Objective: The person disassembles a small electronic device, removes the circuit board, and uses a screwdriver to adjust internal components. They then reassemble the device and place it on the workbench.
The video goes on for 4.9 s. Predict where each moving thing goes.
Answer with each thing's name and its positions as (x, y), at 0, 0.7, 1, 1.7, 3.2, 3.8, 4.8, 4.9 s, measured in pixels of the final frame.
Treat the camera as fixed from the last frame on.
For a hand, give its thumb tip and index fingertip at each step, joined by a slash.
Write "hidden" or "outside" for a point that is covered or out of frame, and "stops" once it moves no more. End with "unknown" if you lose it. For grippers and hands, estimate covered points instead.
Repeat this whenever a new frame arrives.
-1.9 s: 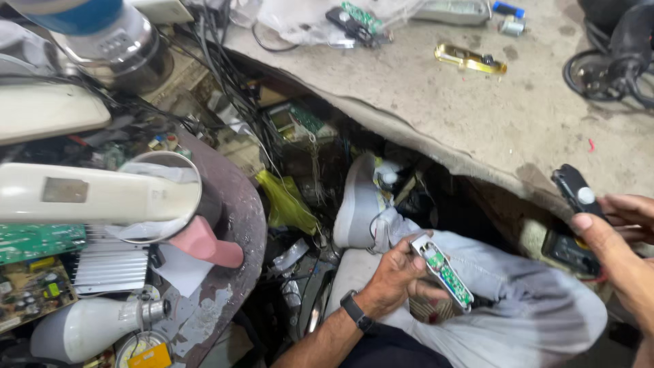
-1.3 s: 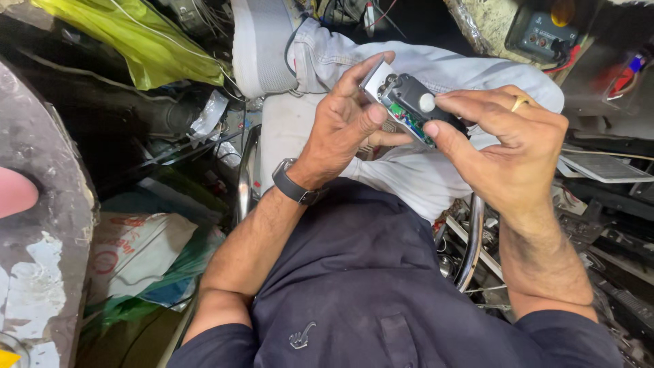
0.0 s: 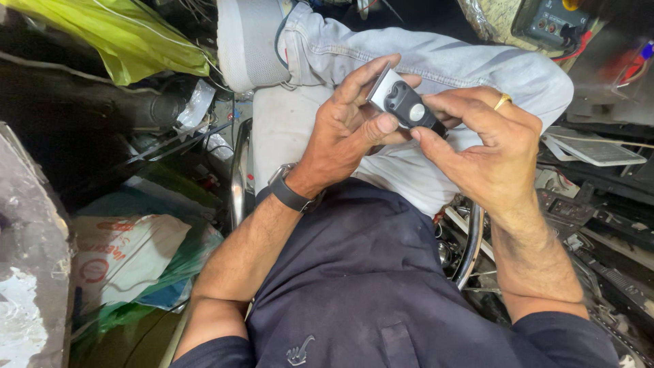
silver hair trimmer body with green circuit board: (396, 104) (367, 114) (357, 120) (334, 134) (308, 166) (294, 179) (300, 180) (300, 180)
black trimmer cover with round silver button: (416, 111) (382, 121) (373, 128) (346, 149) (308, 180) (295, 193) (296, 210) (297, 214)
left hand: (393, 122)/(390, 60) (363, 123)/(357, 74) (357, 123)/(354, 89) (323, 139)/(323, 108) (295, 190)/(294, 156) (268, 180)/(287, 166) (282, 180)/(297, 169) (295, 192)/(299, 171)
right hand: (413, 131)/(428, 100) (385, 135)/(393, 112) (371, 144)/(381, 117) (341, 162)/(354, 124) (312, 192)/(326, 157) (305, 197)/(311, 180) (309, 206)/(311, 199) (315, 208)/(318, 204)

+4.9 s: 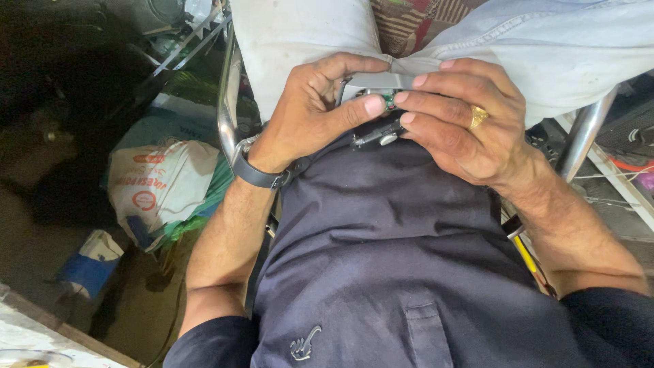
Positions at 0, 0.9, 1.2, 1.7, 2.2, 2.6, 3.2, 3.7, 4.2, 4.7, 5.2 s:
silver hair trimmer body with green circuit board: (386, 87) (380, 95) (371, 88) (378, 82) (385, 79) (381, 80) (372, 78) (372, 47) (405, 48) (423, 37) (438, 40)
black trimmer cover with round silver button: (384, 132) (383, 137) (403, 107) (396, 98) (397, 94) (391, 94) (386, 91) (392, 57) (419, 41) (439, 24) (456, 22)
left hand: (381, 104)/(384, 72) (374, 108)/(375, 80) (371, 101)/(379, 70) (352, 71)/(384, 59) (375, 100)/(388, 57) (370, 99)/(386, 59) (367, 97)/(376, 66) (379, 36)/(370, 16) (411, 16)/outside outside outside
right hand: (406, 122)/(412, 121) (398, 126)/(403, 118) (396, 117)/(427, 90) (396, 110)/(420, 86) (400, 104)/(415, 83) (399, 106)/(412, 86) (390, 103)/(404, 76) (396, 79)/(410, 49) (423, 56)/(430, 32) (440, 38)/(453, 11) (453, 44)/(478, 1)

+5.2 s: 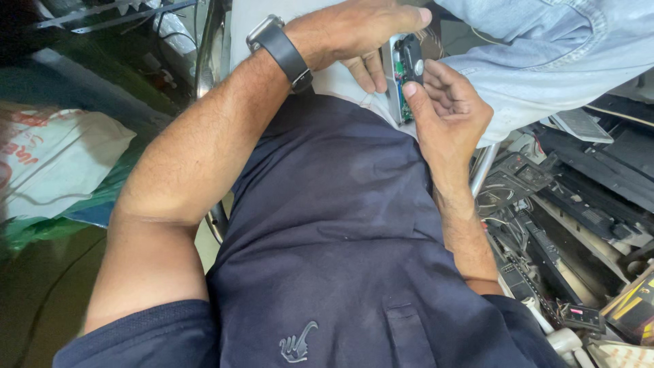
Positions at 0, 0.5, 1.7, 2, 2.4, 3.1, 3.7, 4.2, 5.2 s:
silver hair trimmer body with green circuit board: (395, 80) (398, 80) (422, 73) (446, 75) (452, 78) (448, 72) (465, 64) (462, 62) (457, 69)
black trimmer cover with round silver button: (413, 70) (415, 72) (442, 72) (474, 75) (483, 73) (471, 76) (487, 61) (478, 68) (468, 74)
left hand: (422, 16)/(410, 27) (408, 35)/(403, 48) (423, 71)/(439, 43) (441, 72)/(463, 26) (449, 77)/(475, 24) (446, 89)/(467, 9) (472, 94)/outside (466, 91)/(485, 3) (459, 90)/(483, 9)
right hand: (409, 85)/(429, 60) (406, 89)/(426, 69) (438, 87)/(453, 65) (485, 88)/(484, 61) (498, 90)/(489, 60) (482, 88)/(481, 64) (480, 87)/(494, 62) (474, 90)/(494, 66) (468, 94)/(489, 75)

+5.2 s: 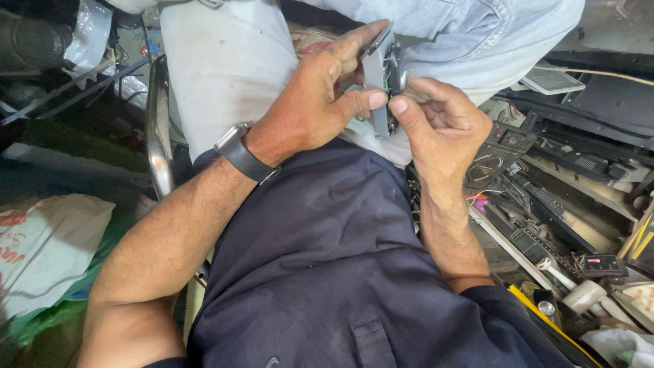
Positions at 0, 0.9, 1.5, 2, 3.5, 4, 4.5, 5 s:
silver hair trimmer body with green circuit board: (378, 83) (378, 82) (387, 76) (396, 71) (386, 82) (359, 86) (354, 86) (350, 95)
black trimmer cover with round silver button: (394, 82) (394, 82) (409, 73) (415, 70) (412, 83) hidden hidden hidden
left hand: (385, 102)/(385, 26) (388, 104)/(389, 23) (398, 99)/(389, 10) (404, 99)/(392, 8) (387, 103)/(393, 27) (349, 80)/(363, 37) (340, 73)/(352, 38) (340, 82)/(344, 44)
right hand: (399, 100)/(414, 78) (394, 105)/(410, 77) (415, 90)/(416, 61) (416, 89)/(422, 59) (417, 105)/(426, 69) unknown

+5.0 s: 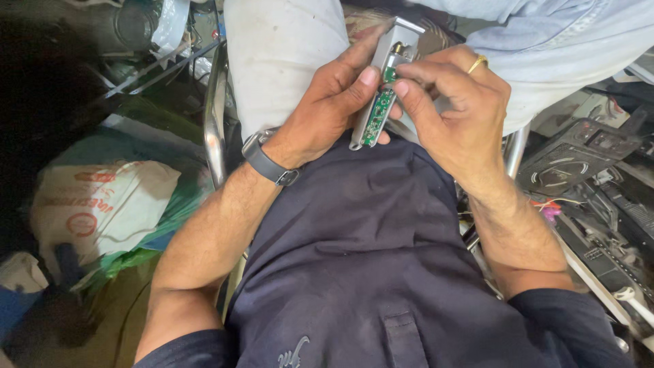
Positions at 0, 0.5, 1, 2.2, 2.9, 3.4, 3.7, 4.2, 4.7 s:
left hand: (372, 73)/(386, 29) (381, 61)/(402, 36) (382, 63)/(397, 36) (378, 61)/(394, 32) (373, 63)/(386, 36) (372, 78)/(393, 52) (366, 73)/(386, 53) (379, 78)/(379, 45) (371, 73)/(377, 48)
right hand: (399, 82)/(407, 73) (400, 82)/(409, 78) (398, 83)/(411, 76) (395, 86)/(401, 71) (383, 87)/(392, 77) (383, 96)/(428, 64) (394, 96)/(409, 64) (393, 89)/(390, 74) (384, 93)/(386, 56)

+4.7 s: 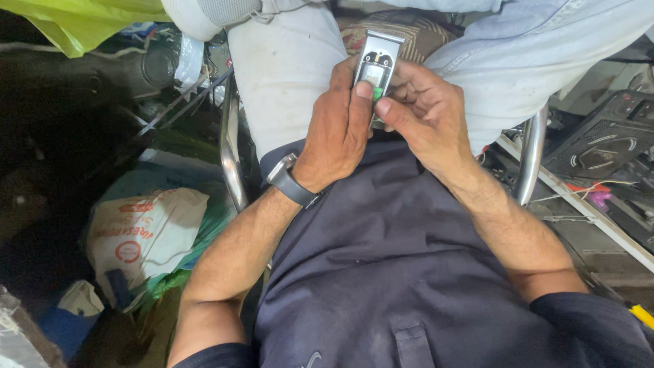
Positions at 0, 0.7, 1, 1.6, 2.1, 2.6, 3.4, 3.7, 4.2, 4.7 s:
silver hair trimmer body with green circuit board: (374, 84) (368, 81) (372, 80) (370, 69) (369, 68) (369, 70) (368, 68) stops
left hand: (362, 84)/(368, 57) (360, 75)/(354, 49) (367, 74)/(362, 43) (360, 75)/(359, 40) (365, 67)/(364, 43) (365, 70)/(363, 50) (368, 65)/(366, 45) (365, 66)/(363, 43) (363, 67)/(361, 43) (348, 59)/(360, 30)
right hand: (380, 101)/(379, 63) (374, 85)/(370, 45) (380, 79)/(375, 48) (378, 68)/(372, 42) (382, 67)/(372, 38) (380, 71)/(373, 40) (381, 65)/(373, 36) (379, 67)/(372, 37) (376, 66)/(368, 37) (382, 64)/(370, 31)

